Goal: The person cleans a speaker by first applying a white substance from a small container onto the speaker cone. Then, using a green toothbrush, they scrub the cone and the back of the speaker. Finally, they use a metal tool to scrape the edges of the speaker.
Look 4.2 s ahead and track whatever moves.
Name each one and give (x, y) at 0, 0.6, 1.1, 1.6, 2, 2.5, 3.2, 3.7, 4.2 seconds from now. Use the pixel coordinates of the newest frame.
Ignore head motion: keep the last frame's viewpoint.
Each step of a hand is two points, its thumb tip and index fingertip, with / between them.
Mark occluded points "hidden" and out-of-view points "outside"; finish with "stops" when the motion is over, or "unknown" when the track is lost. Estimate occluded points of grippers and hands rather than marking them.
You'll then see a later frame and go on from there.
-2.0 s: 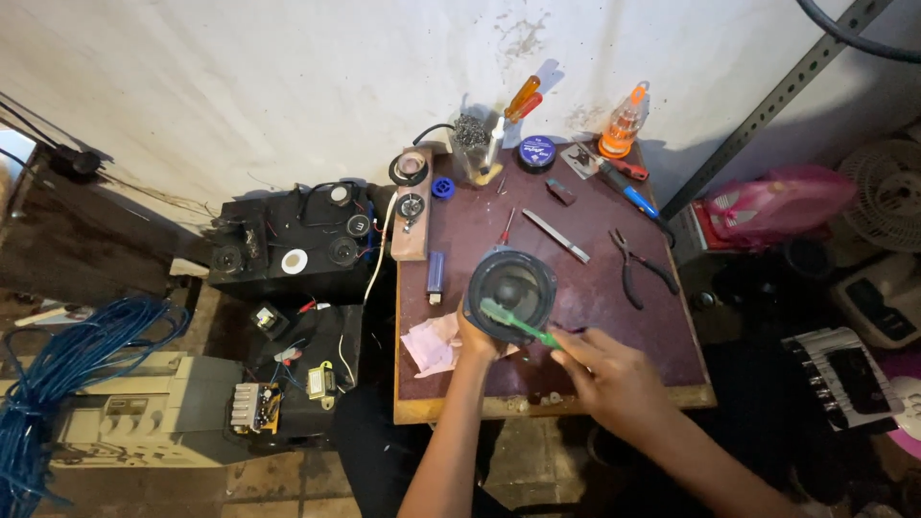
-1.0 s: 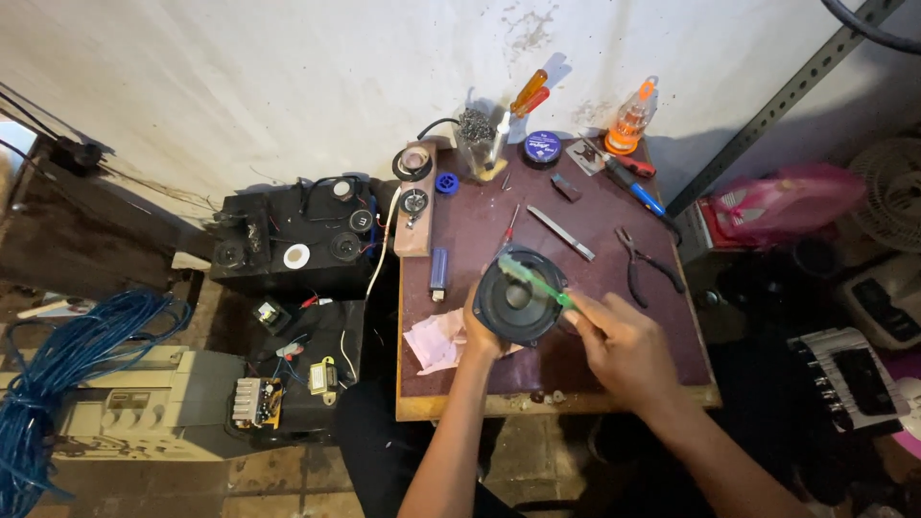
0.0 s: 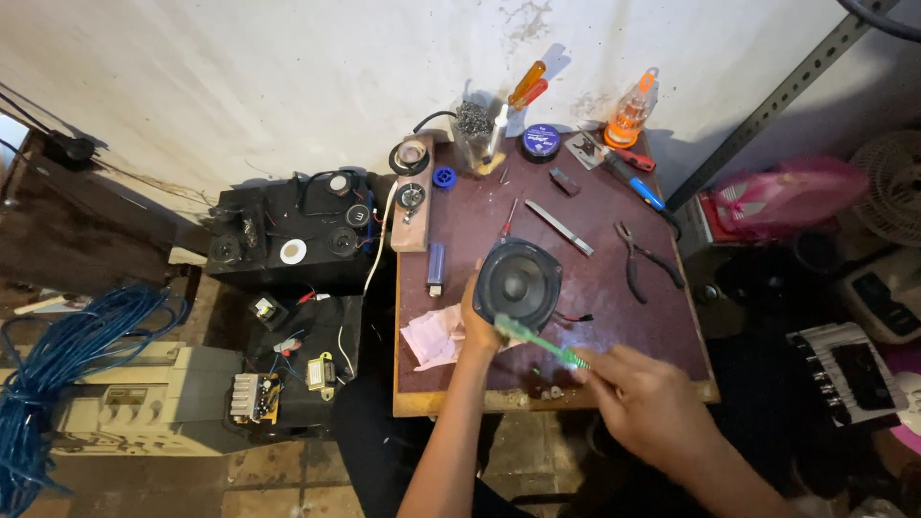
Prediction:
black speaker driver: (517, 286) (512, 284) (565, 266) (547, 268) (520, 256) (526, 259) (552, 274) (553, 285) (533, 262)
green toothbrush: (561, 353) (615, 326) (622, 270) (601, 282) (610, 327) (599, 314) (613, 273) (609, 272) (615, 280)
left hand: (481, 265)/(492, 275) (471, 269)/(491, 255) (587, 295)/(539, 246) (573, 277)/(530, 251) (542, 259)/(499, 242) (559, 265)/(518, 247) (578, 311)/(573, 280) (580, 320)/(578, 299) (568, 298)/(551, 273)
right hand: (580, 375)/(568, 346) (629, 356)/(615, 345) (591, 300)/(590, 310) (618, 312)/(607, 295) (621, 352)/(616, 329) (610, 338)/(605, 319) (632, 292)/(617, 278) (638, 287)/(621, 269) (633, 306)/(625, 301)

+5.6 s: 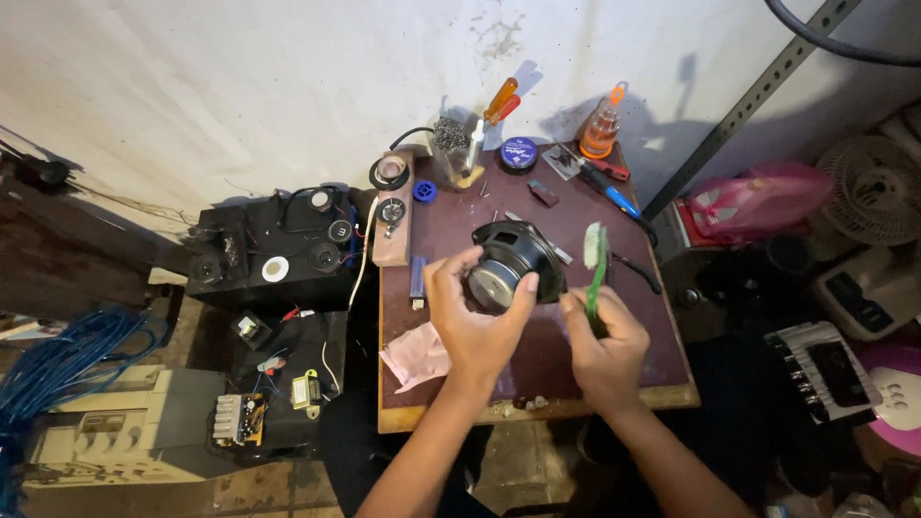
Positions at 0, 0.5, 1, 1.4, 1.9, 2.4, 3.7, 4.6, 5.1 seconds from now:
black speaker driver: (512, 268) (532, 275) (515, 285) (495, 274) (484, 270) stops
green toothbrush: (594, 285) (625, 261) (591, 243) (550, 270) (562, 294) (566, 318) (587, 238) (568, 262) (537, 296)
left hand: (535, 273)/(476, 248) (526, 280)/(494, 249) (505, 279)/(494, 252) (489, 269)/(472, 246) (470, 264)/(455, 247) (469, 262)/(455, 247) (476, 263)/(459, 244) stops
right hand: (569, 294)/(563, 306) (590, 273)/(581, 282) (563, 274)/(562, 281) (565, 289)/(553, 279) (571, 320)/(566, 307) (593, 330)/(582, 322) (618, 238)/(596, 236) (595, 260)/(586, 257) (553, 322)/(541, 323)

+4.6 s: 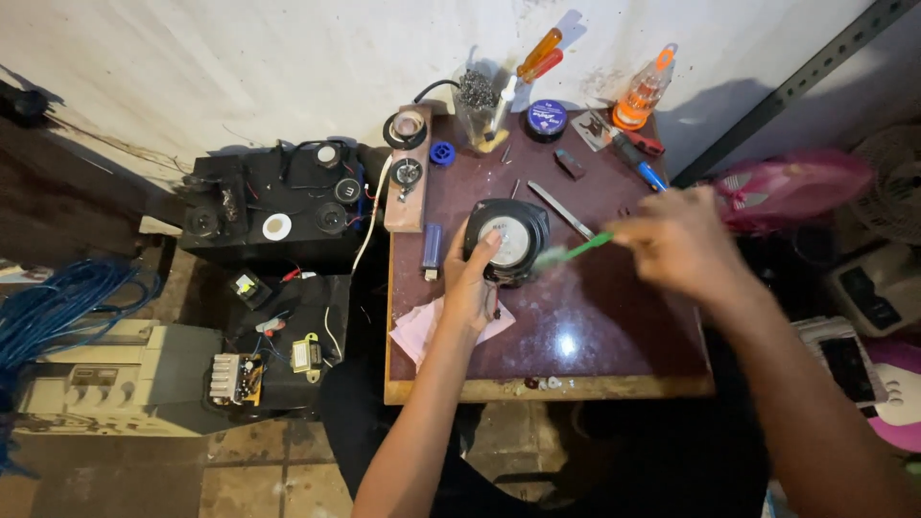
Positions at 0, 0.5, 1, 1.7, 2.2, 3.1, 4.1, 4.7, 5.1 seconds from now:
black speaker driver: (507, 242) (510, 243) (502, 236) (525, 244) (523, 251) (515, 253) (511, 252) (503, 248) (488, 246)
green toothbrush: (597, 240) (561, 275) (586, 276) (565, 213) (580, 209) outside (532, 57) (577, 287) (589, 282)
left hand: (499, 233)/(479, 213) (503, 237)/(477, 213) (489, 230)/(470, 212) (479, 222)/(506, 212) (504, 233)/(508, 210) (489, 243)/(508, 212) (486, 235)/(498, 210) (467, 235)/(482, 213) (443, 226)/(476, 208)
right hand: (627, 240)/(617, 237) (576, 303)/(563, 304) (599, 299)/(588, 289) (542, 268)/(551, 213) (556, 259)/(559, 226) (556, 66)/(562, 67) (545, 87)/(552, 128) (589, 303)/(586, 295) (598, 294)/(598, 289)

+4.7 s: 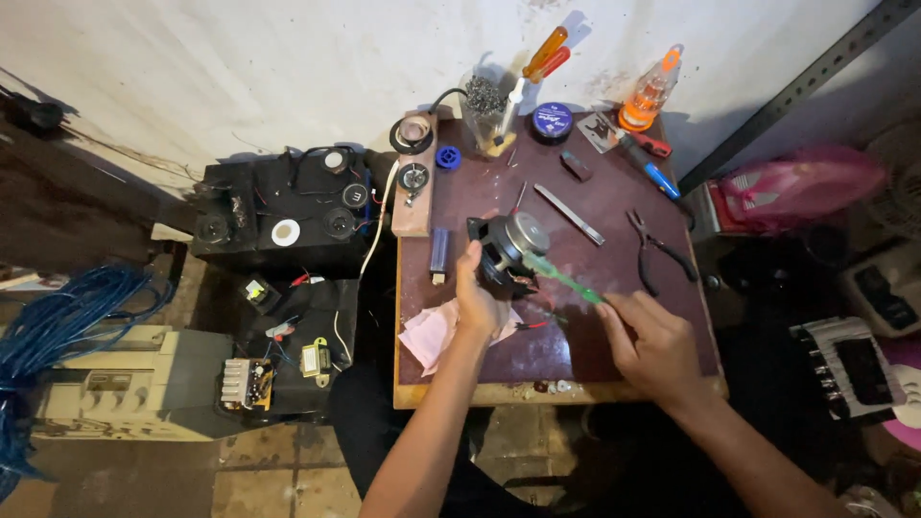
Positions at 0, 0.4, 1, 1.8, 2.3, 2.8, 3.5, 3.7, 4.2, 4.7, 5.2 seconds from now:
black speaker driver: (509, 253) (494, 252) (496, 253) (514, 259) (521, 258) (530, 260) (547, 264) (537, 265) (497, 262) (525, 282) (533, 292)
green toothbrush: (584, 292) (597, 287) (585, 299) (562, 305) (573, 307) (587, 310) (578, 278) (579, 293) (614, 304) (567, 289) (600, 289)
left hand: (473, 240)/(488, 219) (450, 232)/(482, 213) (453, 235)/(476, 222) (477, 224)/(501, 217) (489, 238)/(513, 212) (529, 270)/(512, 221) (550, 281)/(521, 227) (543, 279)/(516, 227) (452, 256)/(484, 232) (484, 262)/(552, 223) (499, 266)/(571, 240)
right hand: (596, 308)/(594, 300) (606, 299)/(606, 294) (592, 314)/(590, 307) (573, 322)/(569, 316) (581, 325)/(579, 316) (597, 328)/(596, 319) (590, 306)/(590, 289) (593, 322)/(592, 306) (623, 333)/(618, 322) (586, 310)/(592, 344) (634, 298)/(652, 321)

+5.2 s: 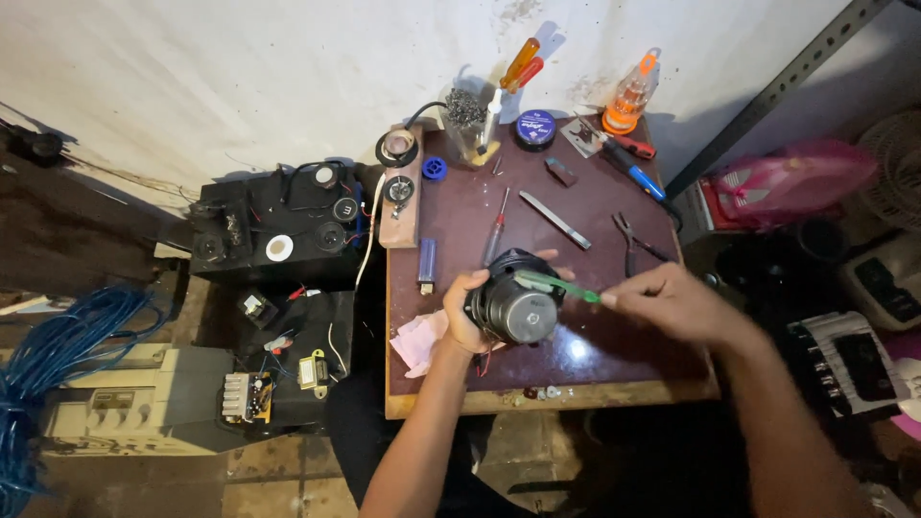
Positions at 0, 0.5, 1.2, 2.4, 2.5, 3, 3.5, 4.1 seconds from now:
black speaker driver: (515, 299) (512, 295) (494, 264) (493, 261) (492, 260) (499, 266) (481, 270) (483, 271)
green toothbrush: (583, 294) (594, 293) (591, 306) (564, 310) (577, 314) (549, 285) (564, 293) (595, 305)
left hand: (479, 275)/(552, 246) (479, 272)/(547, 241) (470, 268)/(464, 235) (493, 271)/(457, 248) (492, 274)/(460, 251) (467, 260)/(472, 231) (429, 262)/(468, 228) (428, 266)/(468, 229)
right hand: (617, 302)/(634, 324) (614, 301)/(646, 329) (603, 315)/(593, 346) (586, 327)/(578, 317) (598, 333)/(592, 318) (576, 295)/(564, 288) (587, 305)/(576, 295) (610, 321)/(613, 311)

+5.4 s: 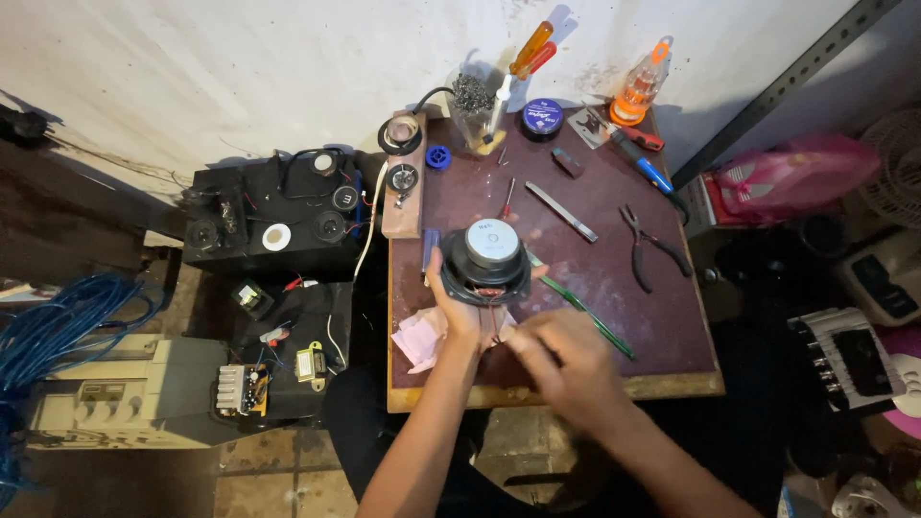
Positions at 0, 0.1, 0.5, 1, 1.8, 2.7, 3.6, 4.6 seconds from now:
green toothbrush: (578, 305) (578, 305) (588, 296) (550, 307) (546, 300) (550, 291) (587, 306) (543, 295)
left hand: (435, 245)/(491, 219) (431, 248)/(482, 215) (428, 245)/(482, 215) (437, 245)/(476, 223) (439, 248)/(475, 225) (437, 261)/(465, 242) (430, 251)/(462, 212) (438, 254)/(472, 213)
right hand: (522, 336)/(528, 340) (554, 312)/(563, 315) (603, 311)/(610, 303) (574, 316)/(569, 308) (570, 307)/(566, 302) (569, 299)/(568, 295) (576, 322)/(579, 317) (523, 300)/(522, 292)

